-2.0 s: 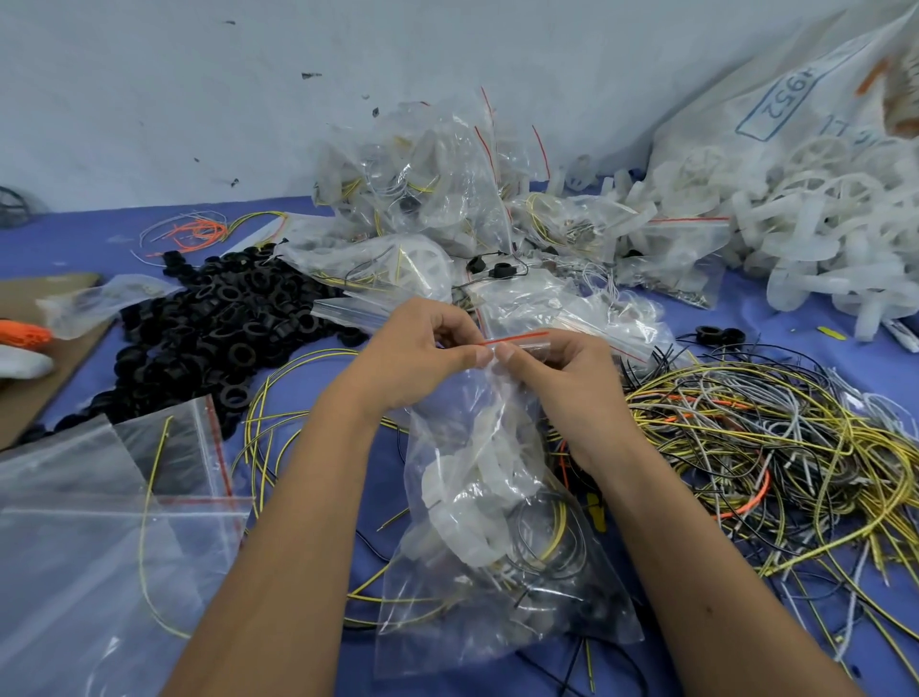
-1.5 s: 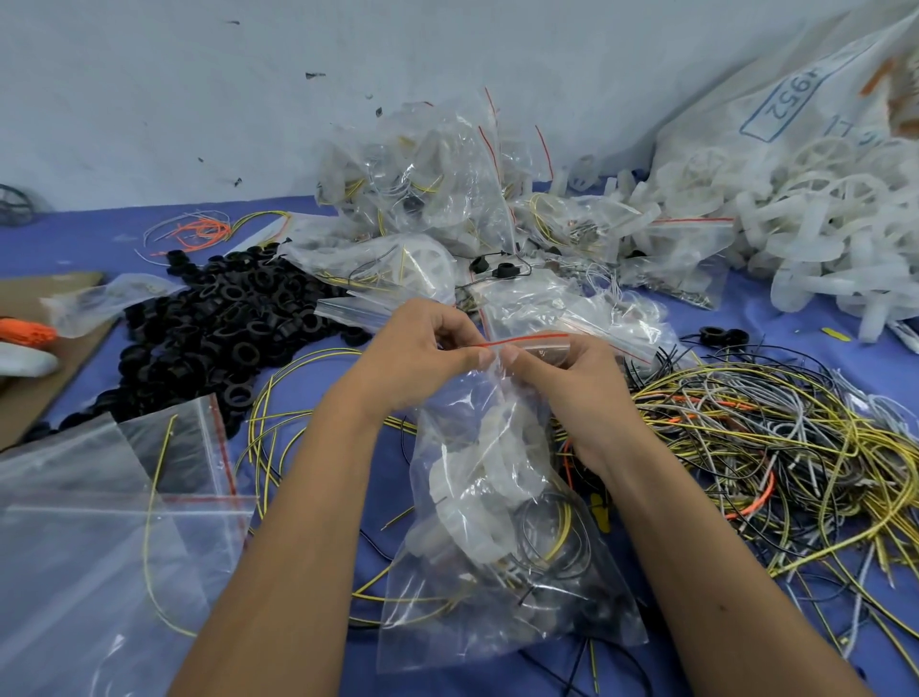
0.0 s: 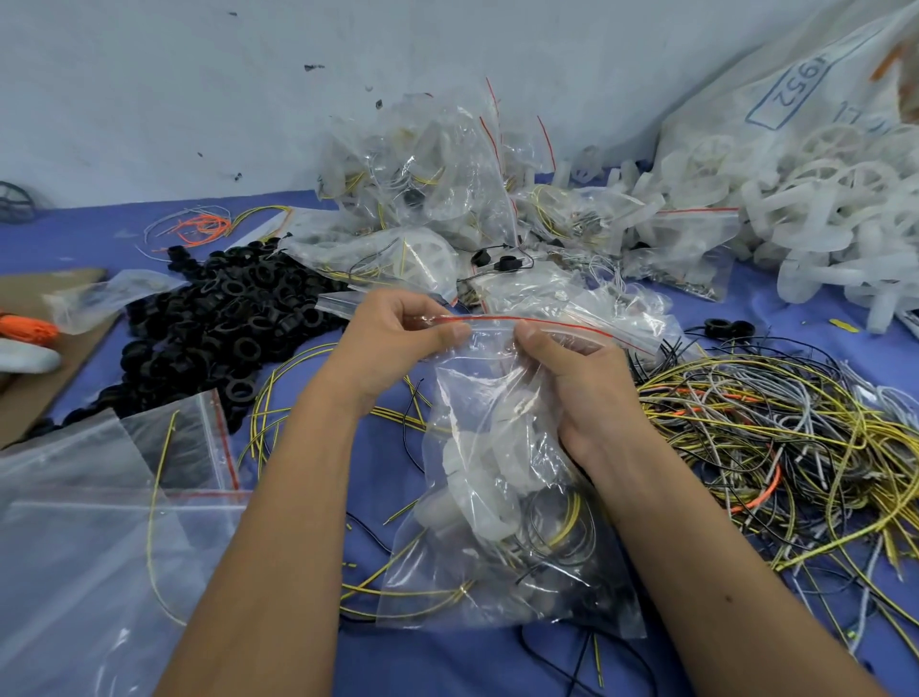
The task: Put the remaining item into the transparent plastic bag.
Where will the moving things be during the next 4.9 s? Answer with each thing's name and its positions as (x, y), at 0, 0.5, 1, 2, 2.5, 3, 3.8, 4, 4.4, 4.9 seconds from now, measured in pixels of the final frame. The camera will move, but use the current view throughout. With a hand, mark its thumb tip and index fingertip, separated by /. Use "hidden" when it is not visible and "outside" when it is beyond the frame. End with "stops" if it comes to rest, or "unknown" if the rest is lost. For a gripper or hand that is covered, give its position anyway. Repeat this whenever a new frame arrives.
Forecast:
clear zip bag packed with white wheels and wires: (503, 489) (505, 485) (492, 474) (413, 199) (429, 222) stops
clear zip bag with red seal: hidden hidden hidden hidden (180, 563) (418, 345) (369, 370) (372, 376) (379, 380) (389, 389)
empty clear zip bag: (98, 533) (98, 533) (98, 533) (98, 533) (98, 533) (194, 493) (172, 512) stops
empty clear zip bag: (98, 598) (98, 598) (98, 598) (98, 598) (98, 598) outside outside stops
left hand: (462, 335)/(461, 332) (442, 333)/(440, 339) (437, 299)/(438, 336) (335, 198)/(340, 220) (125, 301)/(136, 313) (321, 365)/(306, 355) (428, 353)/(438, 381) (439, 348)/(448, 371) (463, 333)/(437, 383) (453, 345)/(422, 385)
right hand: (511, 335)/(510, 339) (512, 332)/(513, 340) (460, 401)/(465, 366) (349, 318)/(351, 319) (205, 511)/(247, 492) (517, 308)/(519, 306) (445, 390)/(476, 407) (452, 363)/(486, 397) (453, 370)/(464, 402) (506, 342)/(497, 333)

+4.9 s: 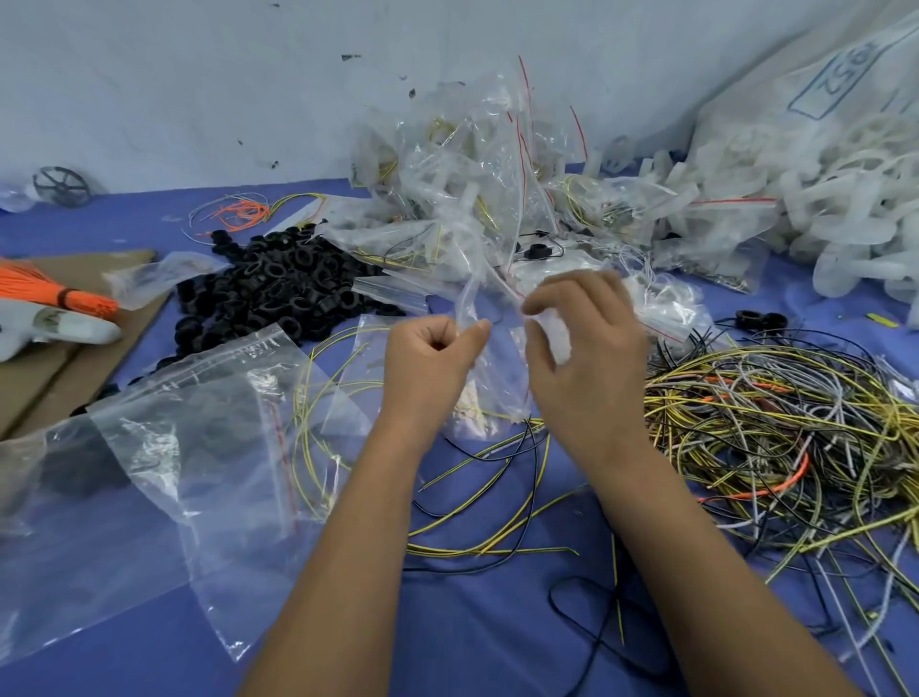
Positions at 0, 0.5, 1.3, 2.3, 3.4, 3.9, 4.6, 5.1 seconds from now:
clear zip bag with red seal: (424, 366) (435, 381) (462, 385) (419, 388) (419, 378) (424, 378) (414, 382) (415, 387)
black rubber ring: (537, 251) (537, 251) (537, 251) (547, 287) (512, 344) (474, 363) (421, 391) hidden
small clear packet of metal parts: hidden hidden hidden hidden hidden (660, 303) (676, 261) (535, 301)
left hand: (485, 327)/(456, 363) (435, 286)/(456, 347) (403, 288)/(406, 336) (469, 369)/(524, 342) (464, 330)/(483, 329) (469, 322)/(489, 322) (518, 376)/(532, 367) (489, 342)/(498, 340)
right hand: (538, 325)/(530, 315) (459, 408)/(473, 378) (573, 223)/(571, 233) (552, 288)/(552, 294) (505, 350)/(513, 365) (505, 342)/(493, 328) (706, 262)/(688, 267) (592, 279)/(591, 289)

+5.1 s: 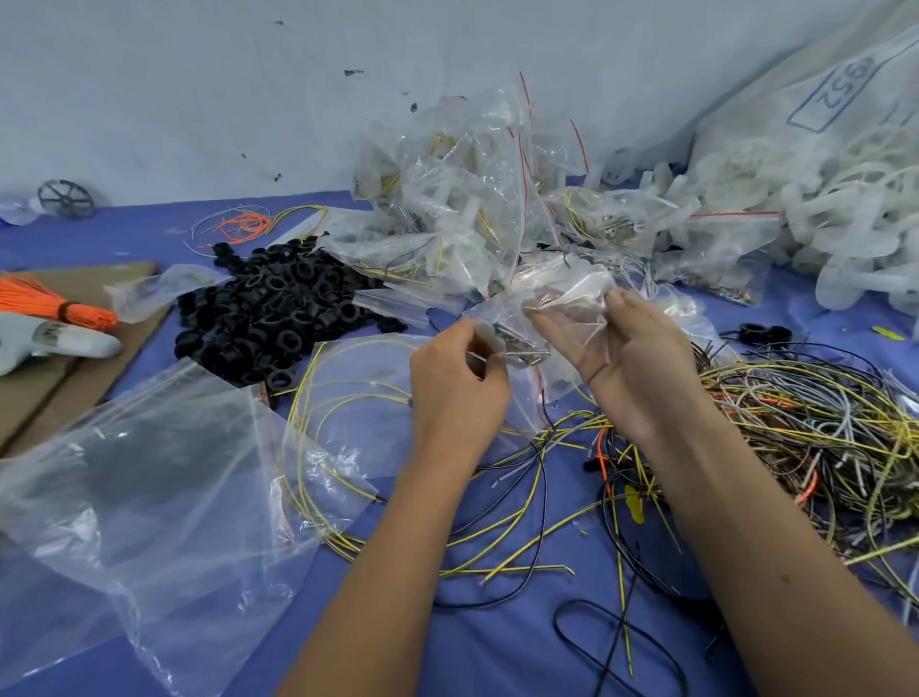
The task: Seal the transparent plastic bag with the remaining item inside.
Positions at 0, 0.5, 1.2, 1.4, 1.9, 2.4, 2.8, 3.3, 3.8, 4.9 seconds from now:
clear zip bag with red seal: (416, 402) (415, 399) (411, 387) (422, 399) (421, 402) (421, 384) (423, 383) (423, 399) (433, 398) (422, 395)
black rubber ring: hidden hidden (412, 422) (398, 429) (398, 427) (345, 417) (338, 407) (348, 416) stops
small clear packet of metal parts: (538, 316) (519, 372) (439, 367) (423, 417) (420, 434) (381, 384) (376, 388) (399, 402) stops
left hand: (491, 356)/(501, 355) (479, 338)/(485, 334) (545, 357)/(551, 348) (526, 357)/(529, 355) (535, 374)/(548, 359) (530, 361)/(539, 349) (531, 349)/(540, 339) (529, 344)/(526, 363) (540, 376)/(535, 382) (527, 382)/(526, 366)
right hand: (596, 293)/(594, 303) (531, 363)/(528, 367) (512, 382)/(497, 357) (519, 386)/(506, 396) (518, 420)/(500, 423) (501, 387)/(486, 378) (502, 323)/(496, 350) (527, 349)/(526, 381) (644, 355)/(636, 358) (666, 263)/(661, 267)

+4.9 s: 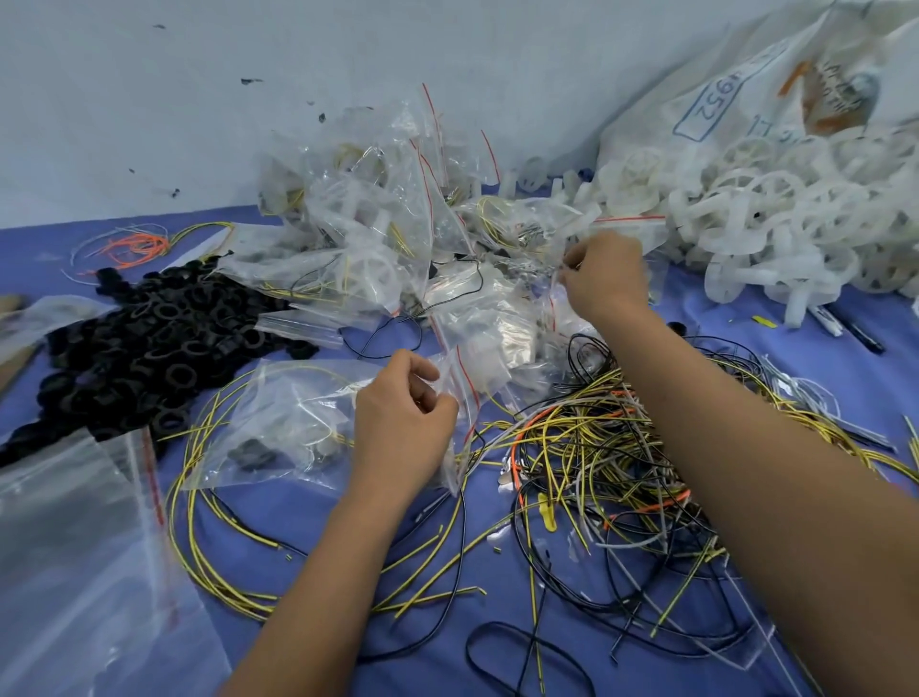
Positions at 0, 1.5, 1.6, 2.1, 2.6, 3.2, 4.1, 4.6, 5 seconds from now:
clear zip bag with red seal: (327, 424) (312, 429) (318, 430) (327, 433) (317, 440) (318, 438) (320, 434) stops
black rubber ring: (253, 456) (229, 479) (224, 484) (238, 472) (220, 487) (218, 487) (220, 490) (231, 488) (233, 485)
small clear packet of metal parts: (304, 431) (289, 449) (287, 451) (291, 452) (273, 455) (271, 455) (277, 459) (284, 459) (288, 458)
small clear packet of hardware: (572, 295) hidden hidden (347, 432) (325, 436) (321, 438) (325, 446) (326, 448) (331, 442)
coil of black wire: (589, 358) (589, 358) (589, 358) (575, 348) (569, 323) (526, 260) (466, 402) (346, 427) (331, 414)
left hand: (441, 398)/(438, 383) (447, 357)/(443, 359) (447, 357)/(442, 360) (480, 404)/(467, 397) (470, 388)/(432, 394) (437, 394)/(439, 395) (438, 371)/(443, 364) (447, 374)/(455, 366) (426, 359)/(430, 360)
right hand: (571, 269)/(567, 273) (431, 394)/(406, 391) (431, 416)/(380, 391) (541, 348)/(594, 367) (568, 320)/(570, 320) (538, 287)/(535, 281) (441, 396)/(433, 402) (431, 412)/(427, 419) (457, 333)/(416, 373)

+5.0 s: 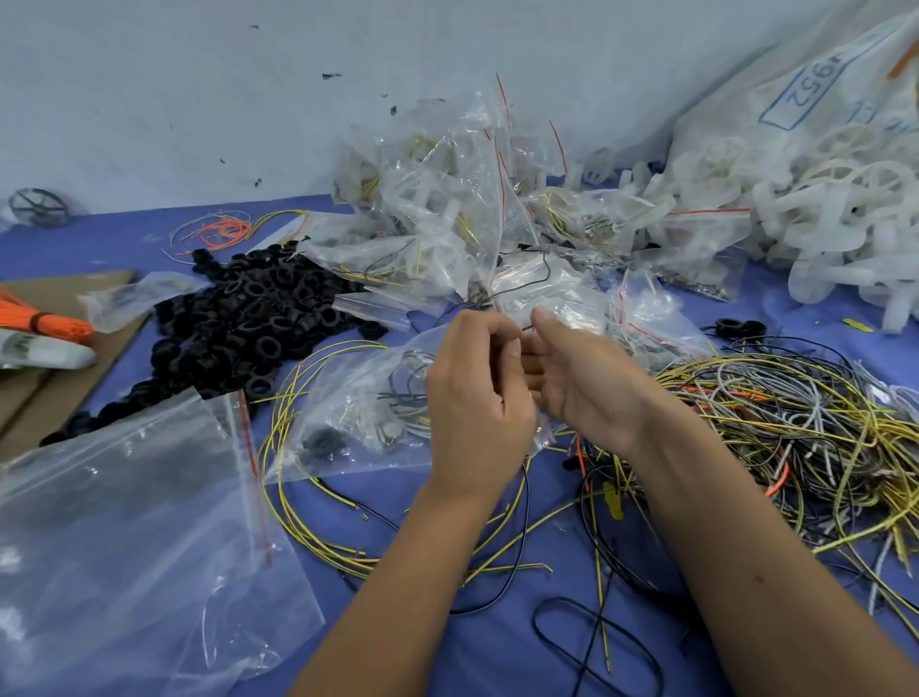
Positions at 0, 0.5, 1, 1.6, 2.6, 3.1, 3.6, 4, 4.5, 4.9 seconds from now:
clear zip bag with red seal: (402, 402) (402, 404) (389, 414) (408, 408) (408, 408) (408, 408) (403, 413) (437, 412) (410, 397) (404, 403)
black rubber ring: (324, 443) (311, 454) (309, 455) (321, 456) (321, 456) (321, 456) (315, 452) (347, 437) (336, 444) (331, 447)
small clear packet of metal parts: (370, 424) (359, 432) (349, 433) (358, 428) (358, 428) (358, 428) (361, 424) (396, 419) (371, 418) (366, 423)
small clear packet of hardware: (409, 412) (406, 423) (398, 433) (405, 425) (405, 425) (405, 425) hidden hidden hidden hidden
coil of black wire: (412, 385) (403, 391) (399, 397) (407, 392) (407, 392) (407, 392) (416, 390) (444, 400) (431, 396) (420, 393)
coil of yellow wire: hidden hidden hidden (911, 405) outside outside (607, 307) (574, 330) (568, 364) (591, 362)
left hand: (501, 340)/(506, 341) (509, 352)/(518, 342) (516, 363)/(519, 354) (883, 430)/(828, 377) (850, 433)/(790, 366) (859, 431)/(791, 370) (538, 377)/(513, 349) (558, 377)/(554, 382) (454, 345)/(456, 356) (440, 332)/(438, 345)
right hand: (529, 318)/(487, 354) (499, 364)/(491, 393) (587, 337)/(580, 357) outside/(899, 382) outside outside (602, 292)/(608, 297) (588, 321)/(581, 319) (586, 335)/(576, 335) (602, 327)/(590, 326)

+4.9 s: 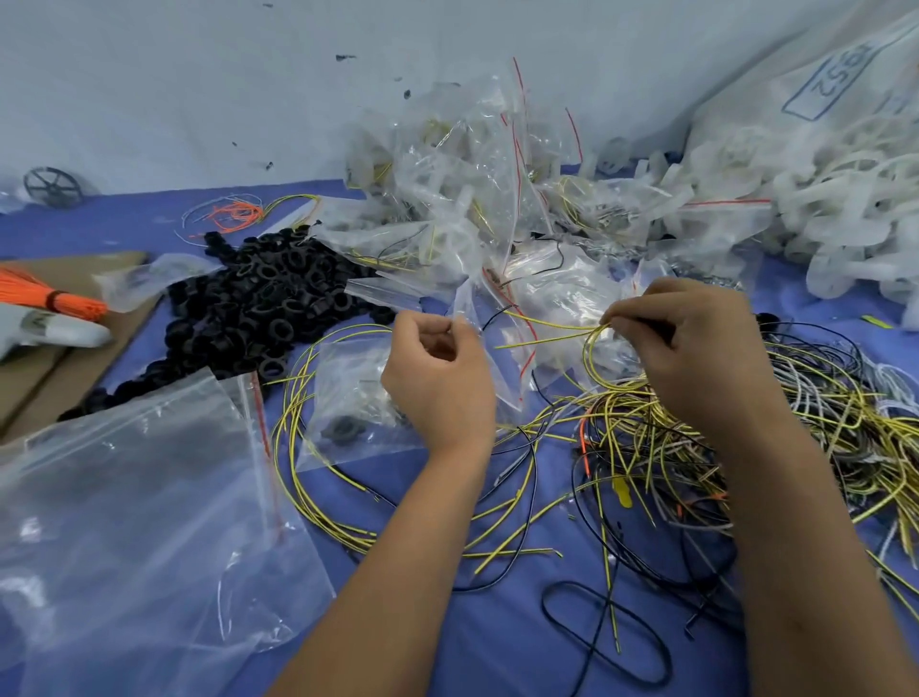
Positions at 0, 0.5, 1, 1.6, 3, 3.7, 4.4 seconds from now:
coil of black wire: (434, 379) (420, 375) (424, 369) (410, 373) (420, 380) (438, 381) (438, 381)
coil of yellow wire: (606, 352) hidden hidden (445, 378) (439, 373) (474, 372) (474, 372)
white plastic wheel: hidden (824, 266) (824, 266) (824, 266) (824, 266) (879, 252) (827, 252)
left hand: (454, 319)/(452, 332) (526, 318)/(519, 339) (553, 317)/(547, 335) (537, 313)/(531, 333) (508, 362)/(503, 362) (779, 313)/(787, 312) (642, 322)/(635, 316)
right hand: (617, 318)/(605, 316) (542, 333)/(542, 345) (536, 324)/(566, 326) (506, 328)/(499, 371) (519, 352)/(544, 322) (857, 292)/(852, 266) (804, 262)/(786, 255)

